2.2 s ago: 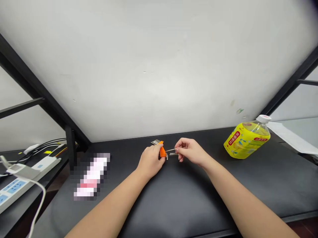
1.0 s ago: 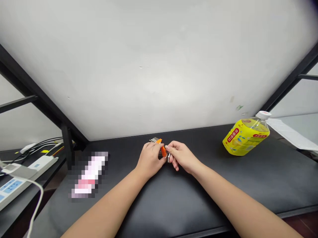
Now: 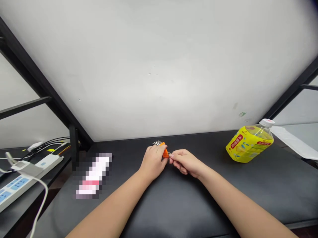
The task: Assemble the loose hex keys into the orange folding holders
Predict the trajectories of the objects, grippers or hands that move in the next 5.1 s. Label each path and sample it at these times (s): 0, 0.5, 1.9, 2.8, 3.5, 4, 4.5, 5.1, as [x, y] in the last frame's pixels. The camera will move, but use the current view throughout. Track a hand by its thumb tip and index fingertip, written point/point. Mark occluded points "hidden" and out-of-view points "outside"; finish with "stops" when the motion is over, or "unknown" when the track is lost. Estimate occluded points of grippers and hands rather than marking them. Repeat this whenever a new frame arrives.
silver hex key: hidden hidden [176, 151] [175, 155] [168, 156] hidden hidden hidden
right hand: [169, 154]/[173, 163] [168, 154]/[171, 158] [183, 155]/[182, 154] [177, 156]/[179, 155] [168, 153]/[172, 157] [186, 154]/[183, 155] [188, 157]/[187, 156] [177, 153]/[178, 154]

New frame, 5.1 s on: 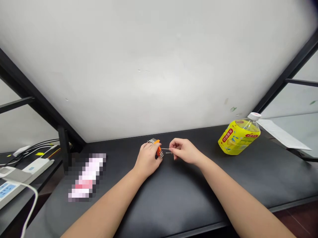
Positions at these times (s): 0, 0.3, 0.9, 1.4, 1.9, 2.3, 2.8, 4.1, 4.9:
silver hex key: [166, 149] [166, 149] [167, 151] [163, 151] [162, 154] hidden hidden hidden hidden
thin silver hex key: hidden hidden hidden hidden hidden [172, 153] [172, 153] [166, 151] [164, 151]
right hand: [170, 151]/[171, 151] [170, 151]/[171, 151] [167, 149]/[169, 150] [164, 149]/[162, 150] [163, 154]/[166, 151] [176, 151]/[175, 151] [180, 155]/[179, 156] [168, 155]/[170, 154] [164, 149]/[167, 151]

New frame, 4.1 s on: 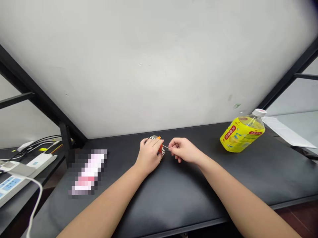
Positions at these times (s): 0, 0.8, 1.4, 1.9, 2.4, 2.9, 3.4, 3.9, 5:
tiny silver hex key: [168, 151] [168, 151] [168, 151] [168, 151] [168, 151] [171, 152] [171, 152] [167, 145] [165, 146]
right hand: [169, 151]/[170, 150] [164, 145]/[168, 148] [164, 147]/[169, 149] [165, 145]/[162, 145] [174, 148]/[173, 146] [178, 156]/[177, 157] [177, 156]/[175, 157] [172, 152]/[171, 150] [165, 145]/[168, 148]

